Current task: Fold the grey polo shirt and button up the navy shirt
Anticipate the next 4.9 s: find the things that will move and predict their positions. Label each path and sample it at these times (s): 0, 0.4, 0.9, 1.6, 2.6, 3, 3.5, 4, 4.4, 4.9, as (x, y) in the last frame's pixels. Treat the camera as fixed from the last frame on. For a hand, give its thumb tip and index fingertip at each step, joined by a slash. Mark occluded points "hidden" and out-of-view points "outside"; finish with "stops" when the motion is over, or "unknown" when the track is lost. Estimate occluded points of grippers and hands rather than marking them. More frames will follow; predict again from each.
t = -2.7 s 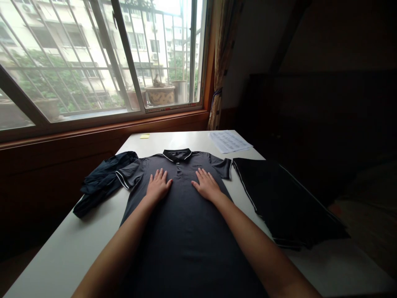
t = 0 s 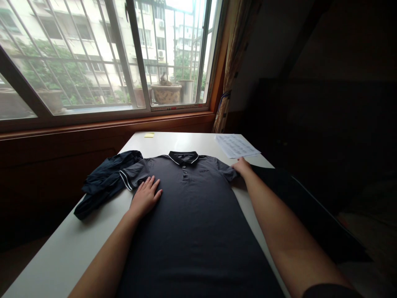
right hand: (231, 165)/(237, 159) (229, 160)/(223, 155) (207, 180)/(197, 175) (227, 185)/(224, 176) (197, 168)/(204, 161) unknown

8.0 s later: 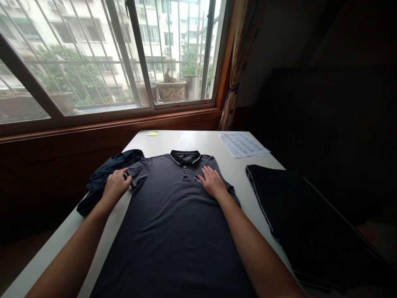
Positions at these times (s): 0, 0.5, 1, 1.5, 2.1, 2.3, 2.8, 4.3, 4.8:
left hand: (130, 177)/(128, 170) (131, 168)/(125, 160) (138, 159)/(139, 149) (166, 175)/(176, 170) (146, 193)/(149, 182) (136, 200)/(142, 189) (161, 180)/(161, 171) (163, 171)/(160, 164) (162, 166)/(159, 160)

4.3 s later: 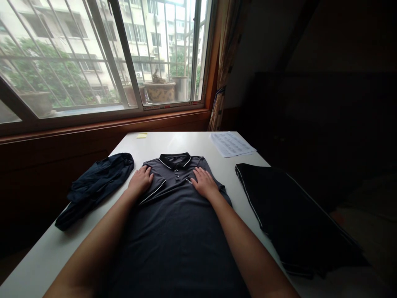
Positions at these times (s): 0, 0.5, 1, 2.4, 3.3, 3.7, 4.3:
left hand: (154, 174)/(151, 167) (153, 169)/(150, 163) (155, 180)/(154, 171) (174, 193)/(176, 180) (144, 243)/(151, 221) (129, 238)/(137, 223) (117, 237)/(117, 217)
right hand: (192, 179)/(194, 171) (192, 179)/(194, 170) (191, 189)/(192, 177) (193, 180)/(195, 170) (200, 231)/(193, 212) (220, 246)/(211, 227) (243, 259)/(241, 229)

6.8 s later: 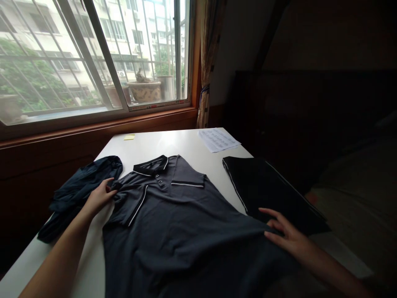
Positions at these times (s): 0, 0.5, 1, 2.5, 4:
grey polo shirt: (180, 230) (189, 238) (186, 239) (179, 228) (177, 220)
right hand: (264, 228)/(260, 210) (255, 180)/(253, 169) (251, 186)/(251, 178) (235, 169)/(235, 163) (221, 236)/(212, 216)

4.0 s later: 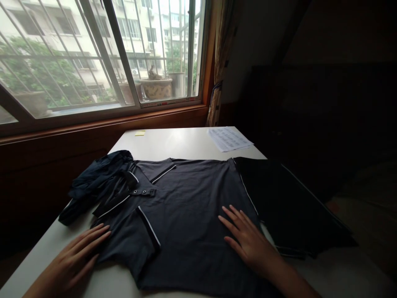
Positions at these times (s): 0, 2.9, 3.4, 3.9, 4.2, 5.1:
grey polo shirt: (183, 217) hidden hidden (176, 214) (175, 213) (176, 208)

